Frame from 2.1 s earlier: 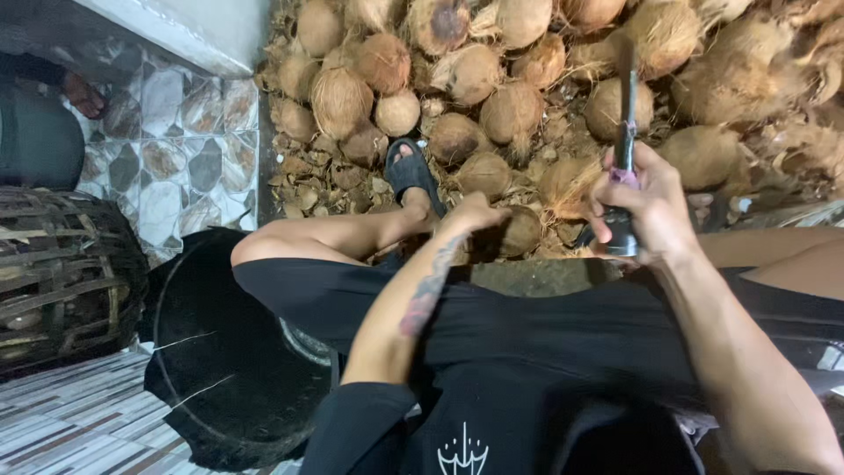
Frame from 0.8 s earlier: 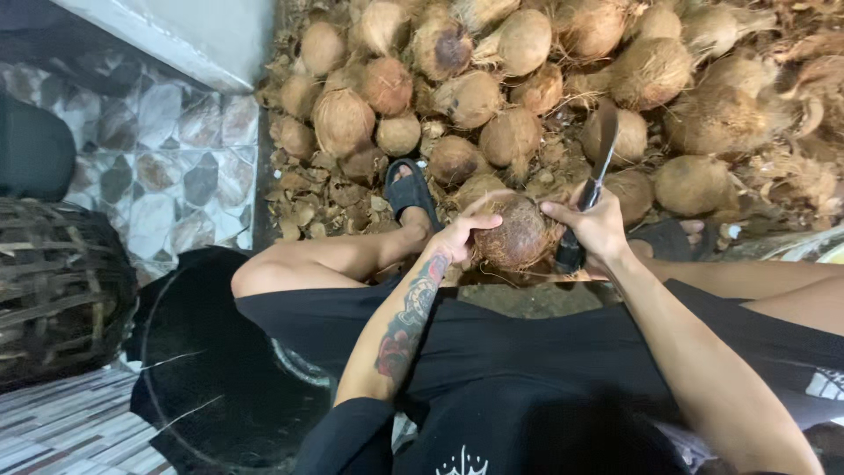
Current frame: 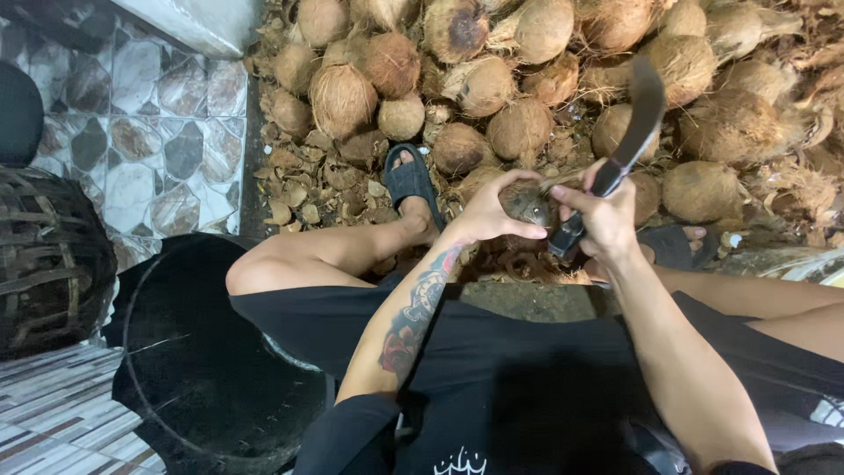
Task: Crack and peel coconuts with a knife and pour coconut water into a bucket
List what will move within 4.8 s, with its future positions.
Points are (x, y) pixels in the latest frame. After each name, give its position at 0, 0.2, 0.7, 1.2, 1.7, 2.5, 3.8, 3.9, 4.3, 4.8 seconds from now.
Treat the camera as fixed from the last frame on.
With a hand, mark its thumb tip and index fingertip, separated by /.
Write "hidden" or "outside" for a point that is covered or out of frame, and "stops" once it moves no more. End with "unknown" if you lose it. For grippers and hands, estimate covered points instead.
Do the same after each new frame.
curved machete knife with black handle: (620, 161) (650, 150) (642, 173) (587, 194) (688, 298) (529, 251) (724, 354) (535, 256) (573, 216) (546, 240)
brown coconut: (527, 211) (521, 204) (486, 188) (492, 202) (485, 204) (481, 194) (478, 200) (479, 195) (483, 198) (488, 196)
left hand: (545, 244)/(543, 184) (531, 232)/(525, 175) (474, 178)/(475, 170) (482, 184)/(486, 180) (469, 184)/(485, 189) (464, 172)/(481, 181) (458, 174)/(478, 180) (456, 172)/(475, 175) (459, 166)/(486, 173) (453, 176)/(478, 181)
right hand: (553, 195)/(584, 195) (583, 147)/(618, 154) (594, 167)/(624, 173) (531, 226)/(557, 219) (570, 320)/(572, 326) (528, 297)/(533, 300) (579, 321)/(602, 343) (537, 299)/(536, 314) (547, 282)/(550, 288) (542, 292)/(545, 315)

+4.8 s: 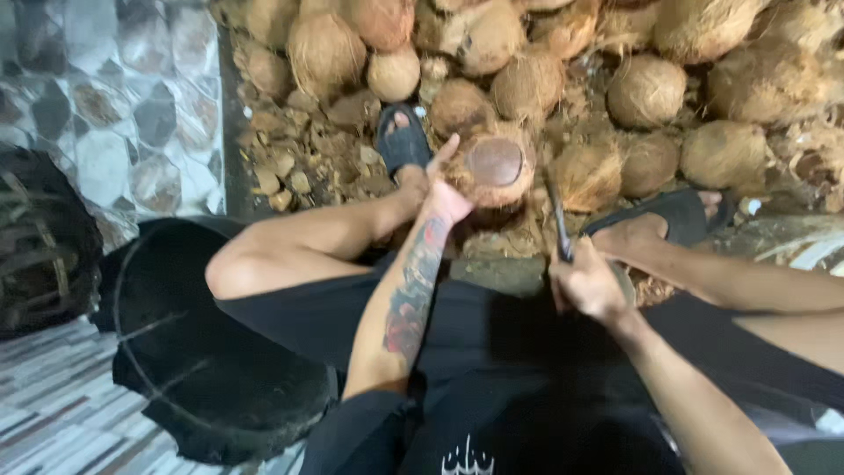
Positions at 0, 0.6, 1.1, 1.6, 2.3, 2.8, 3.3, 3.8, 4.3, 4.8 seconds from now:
curved machete knife with black handle: (558, 218) (543, 232) (595, 230) (562, 215) (590, 198) (562, 217) (559, 257) (768, 347) (603, 194) (537, 224)
brown coconut: (494, 165) (491, 185) (497, 163) (492, 159) (488, 163) (490, 157) (482, 160) (478, 169) (477, 167) (484, 170)
left hand: (456, 142)/(483, 147) (469, 154)/(480, 158) (498, 155)/(495, 122) (461, 134)/(474, 127) (480, 145)/(481, 133) (462, 142)/(483, 141) (463, 136)/(476, 139) (457, 142)/(484, 147) (459, 131)/(478, 138) (467, 137)/(485, 143)
right hand: (550, 273)/(552, 298) (545, 297)/(551, 313) (551, 322)/(561, 322) (555, 272)/(556, 285) (566, 267)/(564, 277) (555, 271)/(556, 291) (545, 274)/(555, 277) (601, 308)/(611, 319) (566, 276)/(570, 290) (544, 287)/(546, 288)

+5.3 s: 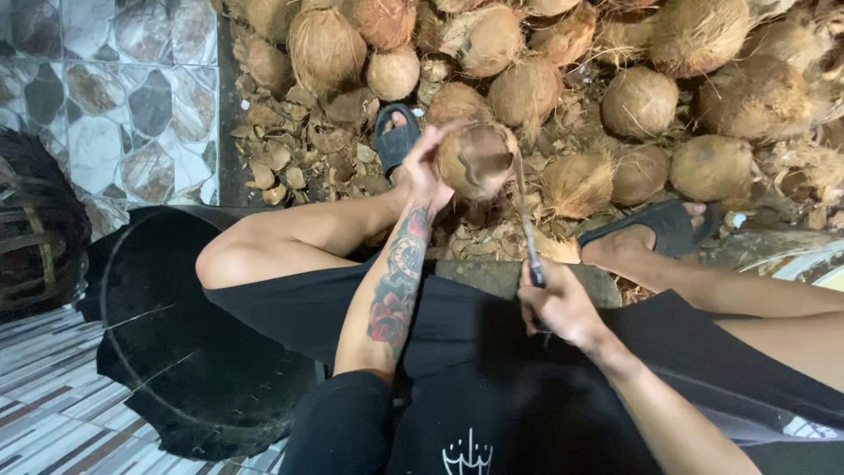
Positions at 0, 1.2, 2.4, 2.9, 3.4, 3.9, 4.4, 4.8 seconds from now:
curved machete knife with black handle: (527, 231) (577, 275) (563, 251) (532, 232) (745, 374) (656, 226) (595, 225) (556, 241)
brown coconut: (475, 160) (477, 175) (482, 169) (482, 166) (474, 176) (481, 172) (478, 170) (486, 188)
left hand: (439, 130)/(466, 119) (477, 164)/(480, 145) (456, 145)/(480, 146) (473, 145)/(486, 148) (466, 145)/(473, 157) (472, 143)/(480, 150) (464, 135)/(479, 138) (480, 152)/(482, 160)
right hand: (522, 301)/(524, 307) (614, 354)/(628, 345) (545, 278)/(547, 296) (541, 289)/(545, 275) (547, 303)/(557, 299) (568, 292)/(570, 294) (556, 287)/(565, 293) (549, 283)/(550, 298)

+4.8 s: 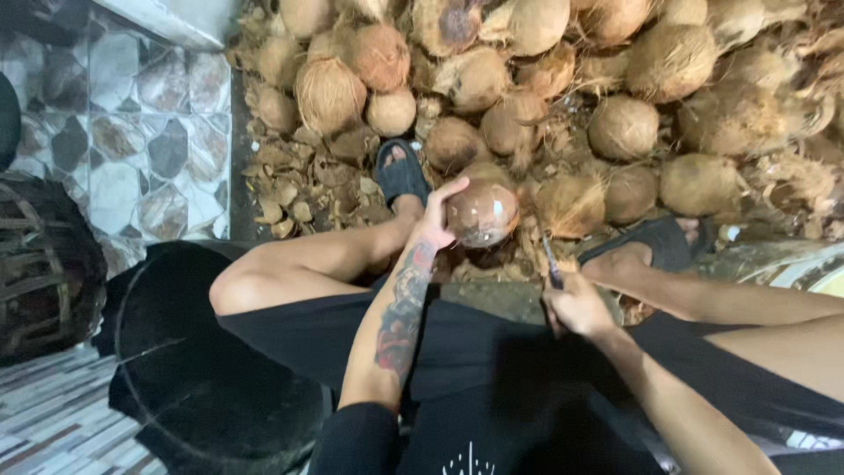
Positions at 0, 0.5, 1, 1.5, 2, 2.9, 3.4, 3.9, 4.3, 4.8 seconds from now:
curved machete knife with black handle: (550, 259) (548, 263) (529, 250) (613, 339) (710, 365) (522, 249) (561, 223) (552, 252) (537, 258) (658, 364)
brown coconut: (481, 211) (478, 199) (481, 197) (474, 200) (478, 218) (479, 197) (483, 193) (482, 203) stops
left hand: (474, 177)/(476, 185) (464, 167)/(474, 176) (472, 180)/(481, 167) (466, 166)/(468, 182) (476, 186)/(483, 194) (459, 172)/(479, 180) (453, 171)/(475, 168) (461, 173)/(478, 170) (475, 177)/(482, 182) (465, 180)/(475, 178)
right hand: (546, 300)/(548, 314) (542, 295)/(546, 319) (542, 298)/(546, 306) (554, 308)/(556, 307) (560, 322)/(568, 321) (537, 300)/(536, 292) (525, 305)/(530, 286) (546, 301)/(547, 306) (546, 298)/(549, 292) (540, 306)/(548, 302)

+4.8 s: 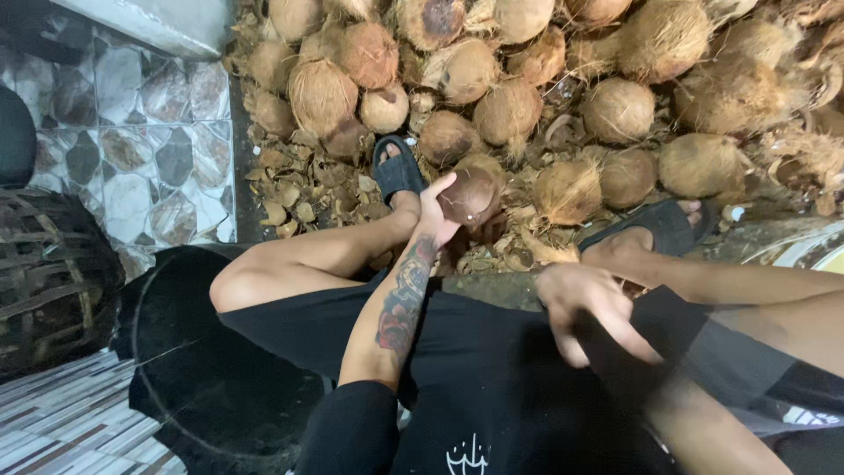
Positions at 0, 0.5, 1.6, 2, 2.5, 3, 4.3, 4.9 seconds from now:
curved machete knife with black handle: (646, 350) (685, 269) (573, 227) (553, 242) (530, 248) (510, 235) (555, 263) (553, 255)
left hand: (456, 177)/(467, 174) (467, 176)/(479, 178) (456, 161)/(474, 162) (436, 163)/(460, 163) (464, 170)/(474, 171) (439, 166)/(456, 162) (456, 178)/(484, 166) (474, 173)/(456, 183)
right hand: (528, 298)/(536, 293) (564, 306)/(569, 315) (550, 288)/(556, 292) (542, 293)/(546, 318) (532, 300)/(543, 314) (578, 334)/(591, 317) (545, 296)/(545, 311) (547, 294)/(554, 316)

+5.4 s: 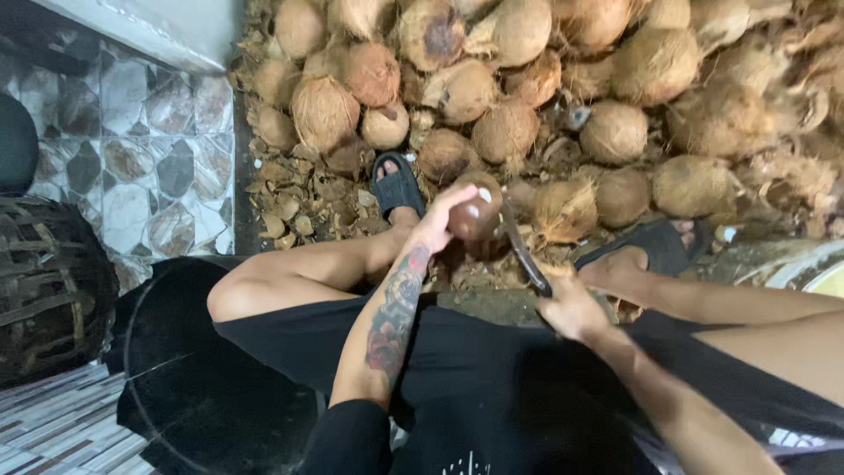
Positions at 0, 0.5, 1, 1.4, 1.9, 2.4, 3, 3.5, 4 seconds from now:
curved machete knife with black handle: (521, 251) (590, 326) (568, 291) (539, 265) (555, 241) (563, 230) outside outside outside
brown coconut: (475, 208) (466, 194) (467, 199) (474, 200) (482, 207) (499, 179) outside outside outside
left hand: (466, 190)/(472, 194) (461, 180)/(459, 173) (456, 170)/(464, 181) (465, 170)/(473, 181) (453, 171)/(492, 170) (476, 144)/(490, 145) outside outside outside
right hand: (536, 314)/(540, 316) (527, 308)/(524, 286) (546, 318)/(541, 300) (544, 310)/(552, 297) (548, 305)/(553, 302) (567, 287)/(575, 289) outside outside outside

